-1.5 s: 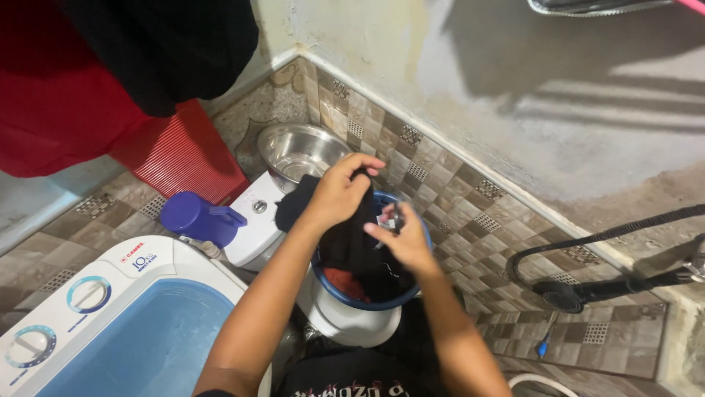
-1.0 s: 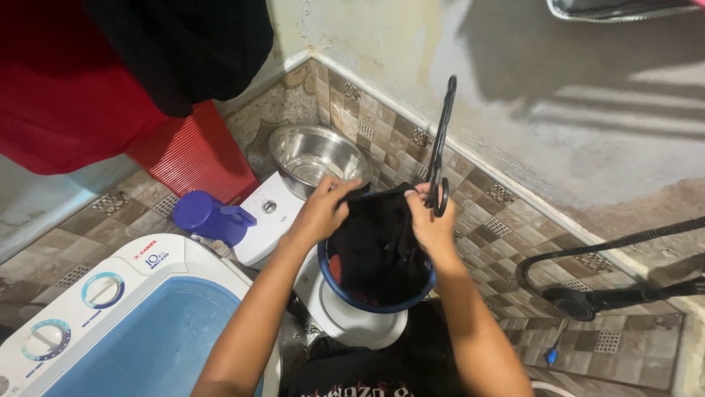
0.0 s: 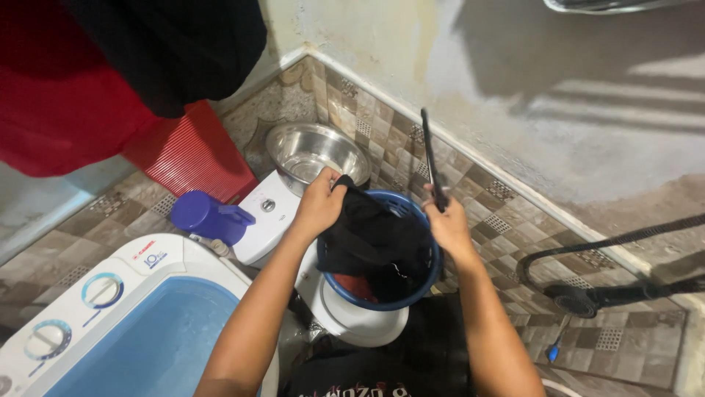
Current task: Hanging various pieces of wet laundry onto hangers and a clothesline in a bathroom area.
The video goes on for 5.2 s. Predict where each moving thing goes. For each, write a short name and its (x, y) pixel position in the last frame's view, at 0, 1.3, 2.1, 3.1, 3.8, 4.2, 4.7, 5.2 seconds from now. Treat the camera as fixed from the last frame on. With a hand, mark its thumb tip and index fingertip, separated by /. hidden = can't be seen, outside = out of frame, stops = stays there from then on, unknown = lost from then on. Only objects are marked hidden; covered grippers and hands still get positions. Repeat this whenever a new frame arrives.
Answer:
small black garment: (366, 234) (324, 228) (373, 245) (373, 230) (372, 216) (371, 218) (387, 231) (391, 232)
black plastic hanger: (433, 168) (355, 192) (393, 226) (377, 203) (358, 189) (350, 184) (369, 192) (386, 199)
left hand: (344, 186)/(340, 181) (323, 157)/(326, 160) (278, 187)/(279, 186) (329, 188)/(322, 149) (298, 208)/(288, 201) (296, 205)/(286, 200) (311, 204)/(300, 198) (334, 209)/(322, 201)
right hand: (424, 204)/(424, 195) (361, 228)/(351, 216) (411, 247)/(402, 249) (382, 220)/(390, 229) (440, 223)/(422, 226) (430, 234)/(419, 234) (455, 249)/(452, 246) (447, 249)/(444, 229)

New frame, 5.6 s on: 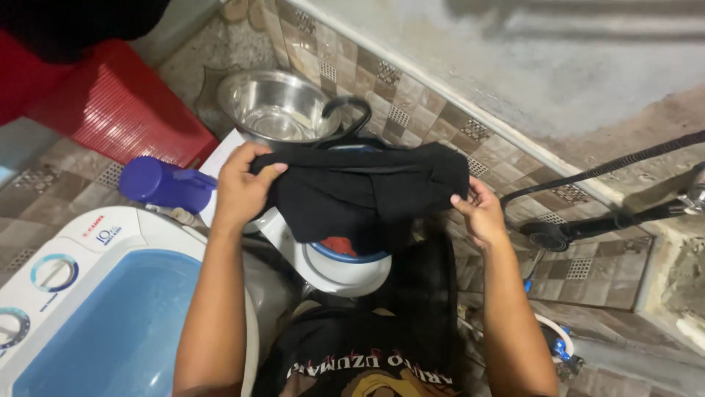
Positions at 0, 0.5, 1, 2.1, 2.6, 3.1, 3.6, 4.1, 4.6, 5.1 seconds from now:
small black garment: (361, 193) (360, 176) (340, 205) (346, 165) (350, 196) (357, 208) (371, 201) (378, 147) (374, 174) (372, 182)
black plastic hanger: (352, 146) (366, 141) (382, 171) (376, 126) (369, 147) (389, 173) (416, 152) (432, 94) (390, 127) (421, 124)
left hand: (283, 167)/(269, 157) (282, 151)/(271, 139) (271, 149)/(272, 133) (331, 172)/(325, 158) (284, 172)/(262, 149) (231, 140)/(233, 126) (266, 154)/(250, 131) (355, 210)/(352, 190) (366, 221)/(367, 220) (329, 215)/(335, 192)
right hand: (455, 194)/(457, 175) (448, 178)/(460, 151) (402, 188)/(394, 185) (392, 150)/(380, 164) (396, 173)/(388, 187) (418, 187)/(415, 203) (432, 173)/(435, 198) (441, 111)/(406, 119) (405, 139)/(384, 148) (430, 139)/(411, 152)

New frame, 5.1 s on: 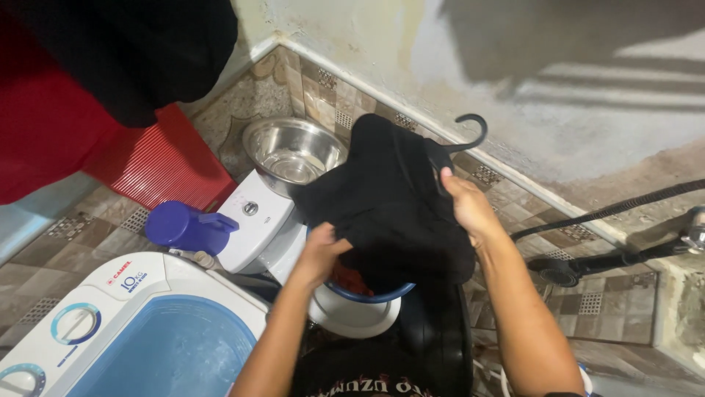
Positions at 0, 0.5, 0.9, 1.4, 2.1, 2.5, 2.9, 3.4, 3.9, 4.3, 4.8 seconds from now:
small black garment: (391, 210) (412, 207) (380, 222) (353, 217) (385, 231) (376, 221) (380, 177) (362, 178) (375, 224) (360, 214) (367, 232)
black plastic hanger: (435, 158) (429, 163) (411, 175) (399, 191) (399, 188) (396, 166) (400, 150) (410, 164) (391, 174) (412, 187) (415, 186)
left hand: (350, 241)/(355, 219) (328, 259)/(324, 254) (350, 186)/(340, 178) (263, 152)/(261, 157) (319, 169)/(316, 159) (340, 179)/(328, 166) (382, 235)/(372, 193) (310, 179)/(313, 176) (331, 173)/(302, 139) (254, 143)/(255, 133) (308, 145)/(303, 134)
right hand: (444, 170)/(426, 183) (442, 178)/(422, 190) (430, 196)/(412, 210) (422, 219)/(408, 230) (419, 210)/(402, 224) (413, 187)/(398, 202) (394, 185)/(382, 186) (392, 202)/(391, 191) (413, 204)/(394, 200) (437, 215)/(418, 222) (435, 204)/(422, 228)

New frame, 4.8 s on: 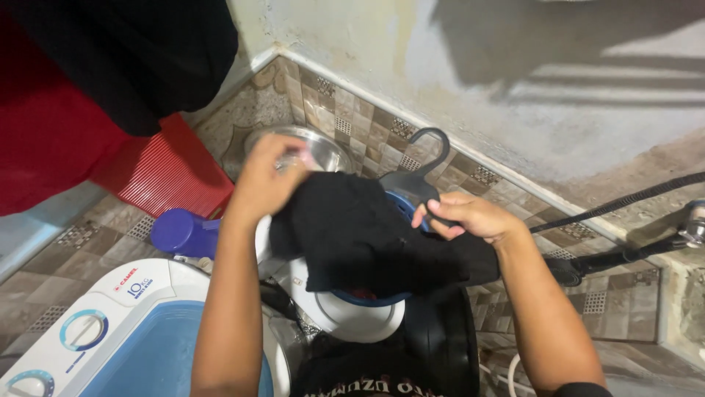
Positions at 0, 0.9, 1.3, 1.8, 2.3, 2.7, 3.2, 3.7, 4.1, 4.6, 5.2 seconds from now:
small black garment: (363, 234) (392, 240) (375, 221) (368, 219) (283, 234) (303, 266) (314, 240) outside hidden outside outside
black plastic hanger: (408, 187) (420, 187) (379, 165) (342, 145) (247, 210) (283, 208) (299, 165) hidden hidden hidden hidden
left hand: (303, 152)/(298, 142) (303, 160)/(299, 154) (296, 192)/(295, 182) (268, 204)/(252, 195) (287, 280)/(266, 267) (202, 338)/(211, 316) (260, 304)/(260, 281) unknown
right hand: (428, 204)/(416, 228) (442, 203)/(432, 221) (450, 209)/(437, 188) (442, 172)/(442, 165) (302, 299)/(287, 268) (332, 285)/(327, 279) (355, 151)/(356, 130) outside outside unknown

